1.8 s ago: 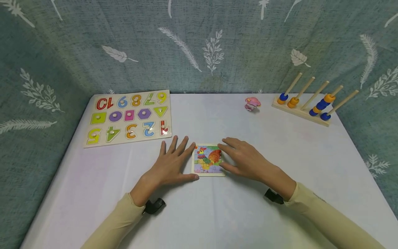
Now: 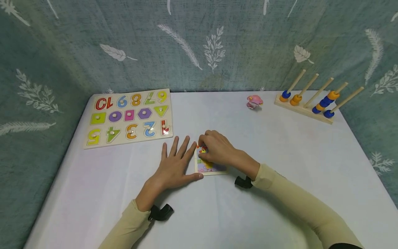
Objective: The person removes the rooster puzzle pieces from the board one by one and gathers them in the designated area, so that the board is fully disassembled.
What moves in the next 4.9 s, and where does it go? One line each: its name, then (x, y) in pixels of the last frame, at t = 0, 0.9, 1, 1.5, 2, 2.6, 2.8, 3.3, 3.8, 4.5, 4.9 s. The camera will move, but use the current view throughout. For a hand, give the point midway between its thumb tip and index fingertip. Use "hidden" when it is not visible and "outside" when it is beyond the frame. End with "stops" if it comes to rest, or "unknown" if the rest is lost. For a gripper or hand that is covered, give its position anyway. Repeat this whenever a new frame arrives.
rooster head and sun puzzle piece: (203, 149) (201, 148) (201, 148) (202, 148) (202, 149) (202, 148) (201, 148) (205, 145) (219, 136) (243, 130) (245, 134)
right hand: (195, 151) (193, 150) (192, 151) (194, 151) (195, 150) (195, 149) (195, 149) (200, 144) (212, 136) (236, 131) (238, 135)

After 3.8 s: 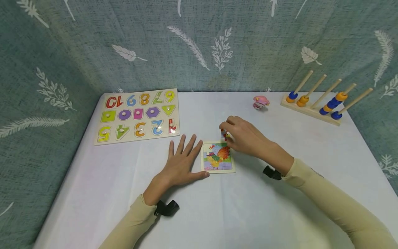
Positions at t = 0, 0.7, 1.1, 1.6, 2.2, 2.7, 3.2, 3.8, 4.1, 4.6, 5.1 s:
rooster head and sun puzzle piece: (225, 135) (249, 129) (251, 134) (250, 137) (247, 142) stops
right hand: (218, 135) (242, 131) (245, 135) (243, 139) (240, 143) (242, 145) (241, 145) (241, 143) (237, 139) (229, 135) (215, 142)

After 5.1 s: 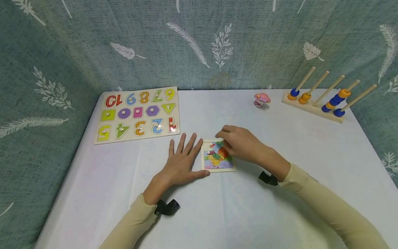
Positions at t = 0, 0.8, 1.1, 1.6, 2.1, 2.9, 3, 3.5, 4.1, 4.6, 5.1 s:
rooster chest green puzzle piece: (209, 156) (209, 156) (209, 156) (208, 156) (208, 156) (208, 155) (208, 154) (216, 150) (234, 145) (245, 145) (252, 147)
right hand: (215, 141) (204, 154) (204, 155) (203, 156) (204, 155) (203, 153) (203, 153) (208, 152) (225, 147) (238, 145) (243, 148)

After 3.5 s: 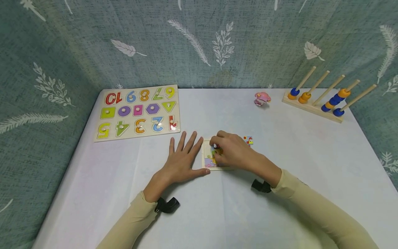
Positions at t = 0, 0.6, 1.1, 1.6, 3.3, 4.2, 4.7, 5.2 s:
rooster chest green puzzle piece: (216, 149) (235, 144) (246, 143) (252, 146) (251, 153) hidden hidden (253, 154)
right hand: (208, 150) (226, 145) (238, 144) (244, 147) (242, 156) (227, 147) (216, 150) (205, 156)

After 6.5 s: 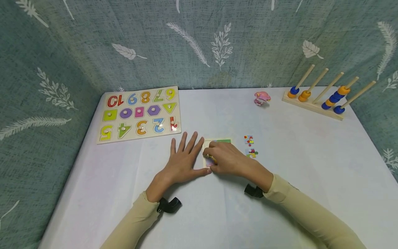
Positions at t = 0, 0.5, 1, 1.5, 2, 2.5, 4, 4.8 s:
purple corner puzzle piece: (210, 163) (209, 163) (210, 162) (209, 162) (209, 163) (214, 159) (253, 164) (255, 170)
right hand: (202, 162) (202, 163) (203, 163) (203, 163) (203, 163) (207, 158) (247, 164) (247, 170)

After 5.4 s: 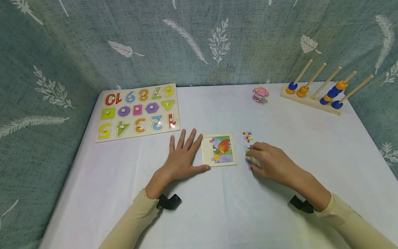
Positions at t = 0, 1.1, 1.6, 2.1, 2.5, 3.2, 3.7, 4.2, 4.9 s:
blue sky edge puzzle piece: (216, 140) (216, 140) (216, 140) (214, 142) (214, 143) (212, 143) (213, 143) (212, 140) (229, 132)
right hand: (243, 161) (217, 146) (209, 144) (206, 144) (206, 144) (205, 144) (205, 145) (205, 143) (219, 135)

